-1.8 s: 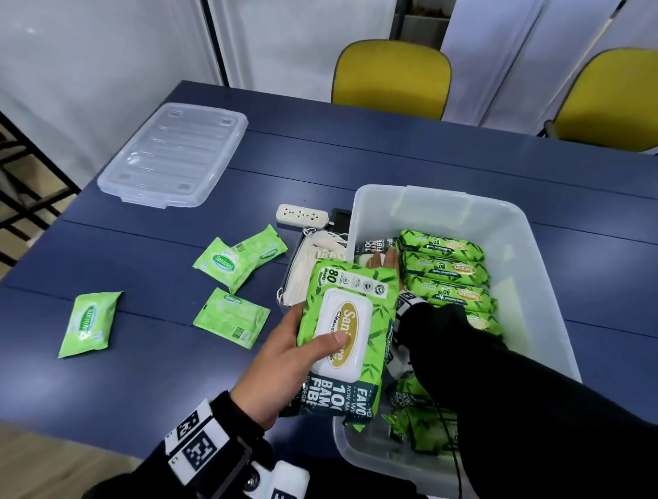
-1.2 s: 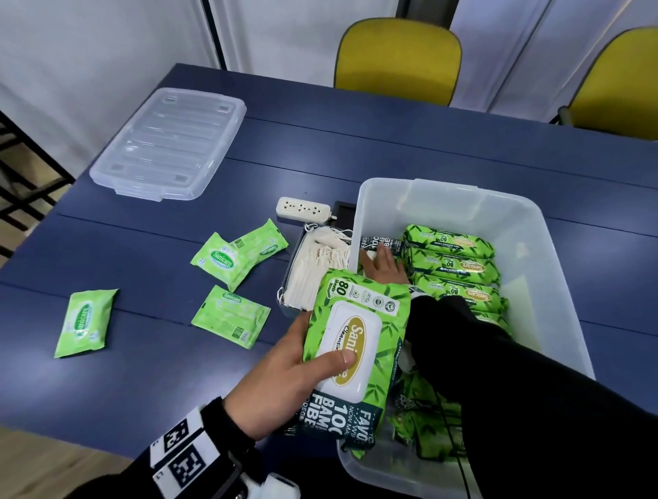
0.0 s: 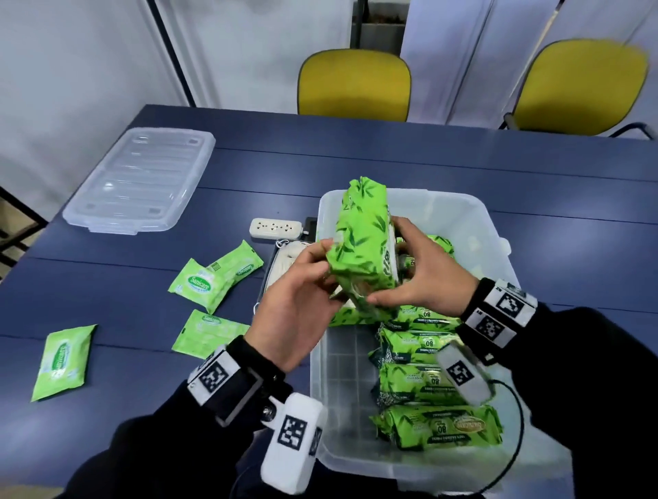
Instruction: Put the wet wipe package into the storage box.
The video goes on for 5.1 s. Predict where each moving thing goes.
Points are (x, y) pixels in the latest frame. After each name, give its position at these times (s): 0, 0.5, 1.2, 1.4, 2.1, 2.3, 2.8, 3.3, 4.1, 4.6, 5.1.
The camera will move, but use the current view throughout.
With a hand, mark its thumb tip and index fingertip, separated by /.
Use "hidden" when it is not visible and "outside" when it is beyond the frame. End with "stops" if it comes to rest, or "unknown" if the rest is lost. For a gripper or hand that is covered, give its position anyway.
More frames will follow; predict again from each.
large green wet wipe pack with white flap: (363, 242) (341, 256) (349, 269) (351, 271) (349, 277) (348, 278) (349, 277) (349, 279) (294, 264) hidden hidden
small light green wipe packet: (64, 361) (64, 361) (64, 361) (64, 361) (64, 361) (64, 361) (64, 361) (64, 361) (64, 361) (69, 354) (129, 336)
small light green wipe packet: (208, 334) (208, 334) (208, 334) (208, 334) (208, 334) (208, 334) (208, 334) (208, 334) (208, 334) (197, 335) (169, 345)
left hand: (334, 268)/(342, 246) (329, 274)/(309, 248) (362, 335)/(352, 290) (364, 345)/(353, 294) (342, 357)/(347, 310) (348, 359)/(347, 309) (348, 361)/(350, 311) (352, 360)/(348, 310) (77, 347)/(73, 341) (81, 360)/(52, 354) (132, 346)/(131, 328)
right hand: (365, 304)/(371, 224) (379, 249)/(373, 216) (331, 283)/(354, 235) (355, 302)/(356, 230) (332, 297)/(339, 235) (329, 302)/(337, 236) (326, 297)/(332, 239) (324, 295)/(334, 241) (158, 297)/(157, 291) (194, 375)/(218, 320) (196, 335)/(188, 329)

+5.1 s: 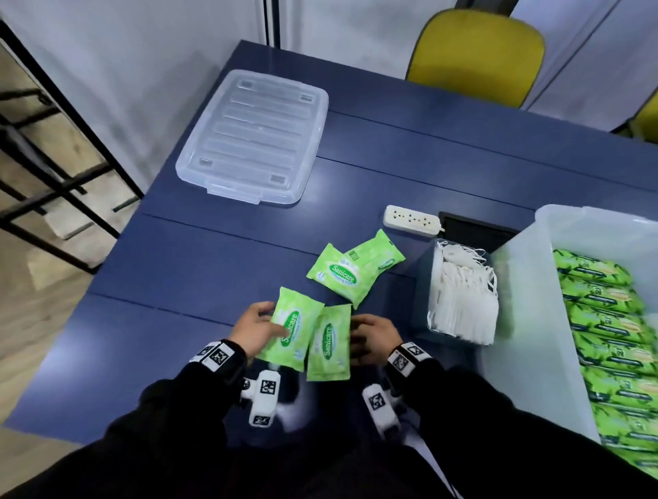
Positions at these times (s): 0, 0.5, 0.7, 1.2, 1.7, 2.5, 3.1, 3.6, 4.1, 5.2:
small light green wipe packet: (291, 328) (259, 315) (263, 326) (306, 331) (293, 325) (288, 332) stops
small light green wipe packet: (330, 343) (297, 340) (296, 340) (316, 342) hidden hidden hidden hidden hidden hidden
small light green wipe packet: (340, 275) (340, 275) (340, 275) (340, 275) (340, 275) (312, 270) (298, 298) (346, 340) (403, 343) (654, 381)
small light green wipe packet: (377, 254) (377, 254) (377, 254) (377, 254) (367, 255) (350, 284) (342, 284) (374, 299) hidden hidden
left hand: (286, 337)/(278, 314) (253, 330)/(257, 311) (249, 338)/(262, 317) (303, 339)/(300, 317) (290, 314)/(275, 281) (335, 274)/(306, 252) (315, 277)/(305, 283) (377, 329)/(347, 302) (434, 316)/(379, 289) outside
right hand: (355, 334)/(345, 326) (313, 344)/(321, 332) (312, 338)/(318, 332) (318, 330)/(316, 322) (383, 255)/(367, 240) (357, 278)/(358, 285) (354, 303)/(348, 284) (397, 312)/(400, 272) (408, 330)/(405, 317) outside

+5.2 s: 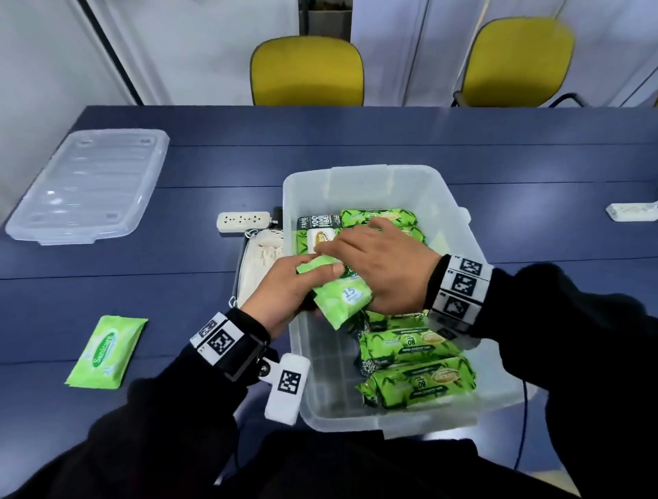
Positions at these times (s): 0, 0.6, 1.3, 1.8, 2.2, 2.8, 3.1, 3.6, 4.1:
small light green wipe packet: (107, 352) (107, 352) (107, 352) (105, 348) (120, 335) (138, 283) (205, 233) (414, 220) (402, 254)
small light green wipe packet: (337, 290) (368, 224) (386, 220) stops
left hand: (343, 268)/(342, 268) (347, 285)/(345, 271) (160, 286)/(163, 288) (103, 350)/(59, 342) (132, 363)/(100, 342) (127, 320)/(118, 288) (197, 278)/(187, 233) (388, 246)/(397, 209) (386, 275)/(389, 248)
right hand: (356, 294)/(320, 247) (365, 246)/(362, 204) (309, 226)/(310, 198) (104, 304)/(111, 296) (122, 322)/(142, 310) (124, 286)/(148, 279) (205, 226)/(222, 221) (418, 218)/(419, 210) (417, 266)/(417, 235)

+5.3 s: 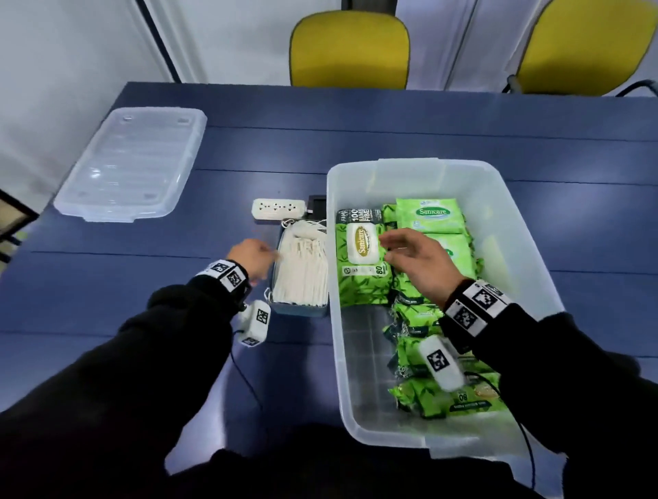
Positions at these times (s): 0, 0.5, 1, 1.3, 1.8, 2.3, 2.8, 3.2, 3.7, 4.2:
dark box of white face masks: (301, 270) (243, 266) (228, 206) (412, 245) (469, 370) (483, 373) (484, 384) (411, 361) (386, 359) (384, 368)
left hand: (277, 256)/(272, 263) (236, 268)/(235, 280) (224, 223)/(218, 240) (395, 242)/(372, 278) (457, 348)/(414, 334) (374, 360)/(366, 347) (340, 286)/(324, 264) (323, 291)/(324, 298) (328, 290)/(327, 296) (327, 297)/(329, 306)
right hand: (384, 257)/(379, 240) (346, 249)/(342, 240) (273, 196)/(333, 167) (440, 223)/(434, 200) (427, 312)/(391, 334) (409, 344)/(382, 353) (424, 386)/(384, 282) (382, 402)/(340, 321) (369, 418)/(344, 340) (383, 417)/(351, 341)

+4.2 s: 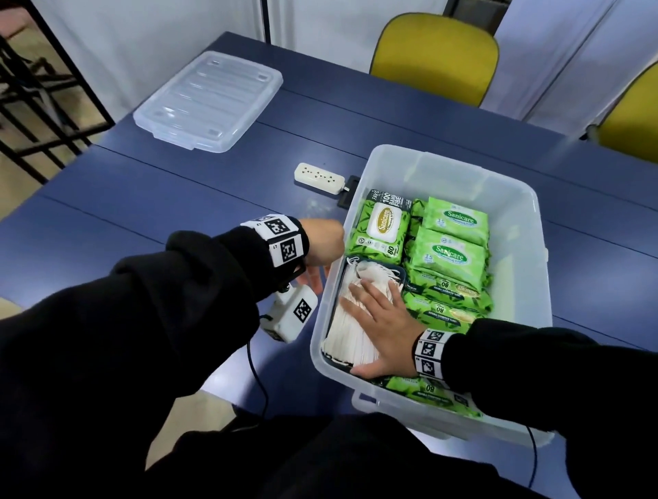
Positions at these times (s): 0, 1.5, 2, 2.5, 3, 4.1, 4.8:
dark box of white face masks: (362, 317) (345, 283) stops
clear plastic lid: (210, 101) (210, 101) (210, 101) (210, 101) (208, 103) (178, 164) outside
translucent plastic storage box: (437, 290) (437, 290) (395, 286) (338, 255) (305, 218) (293, 211) (281, 222)
left hand: (334, 251)/(333, 263) (344, 262)/(337, 268) (305, 242)/(304, 228) (150, 155)/(147, 148) (175, 147)/(177, 127) (116, 189)/(85, 191) outside
right hand: (349, 375)/(342, 304) (380, 357)/(392, 272) (372, 245)/(375, 210) (224, 175)/(252, 178) (235, 116)/(253, 120) (215, 104)/(240, 110) (231, 84)/(246, 87)

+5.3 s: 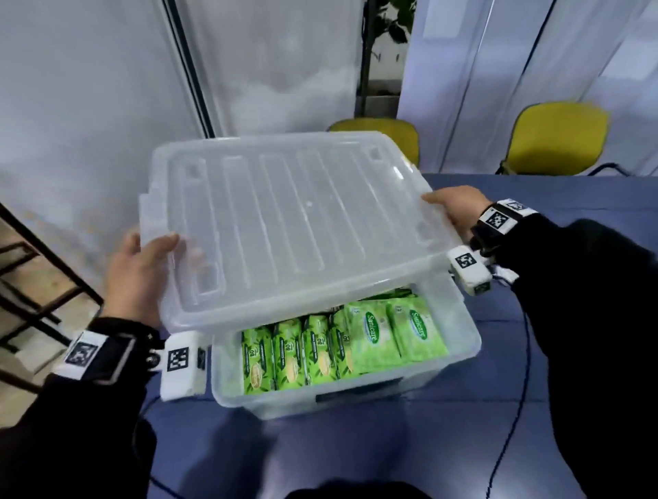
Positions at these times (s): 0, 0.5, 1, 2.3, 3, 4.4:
clear plastic lid: (303, 226) (328, 301) (336, 300) (209, 324) (199, 267) (218, 255)
translucent plastic storage box: (347, 340) (347, 340) (342, 327) (219, 346) (204, 292) (222, 280)
left hand: (179, 235)/(178, 227) (229, 314)/(229, 307) (234, 322)/(218, 328) (137, 411)/(137, 400) (199, 322)/(188, 342) (219, 316)/(202, 334)
right hand: (415, 194)/(424, 208) (440, 281)/(436, 283) (438, 289)/(445, 291) (308, 278)/(311, 270) (255, 282)/(265, 274) (298, 310)/(297, 313)

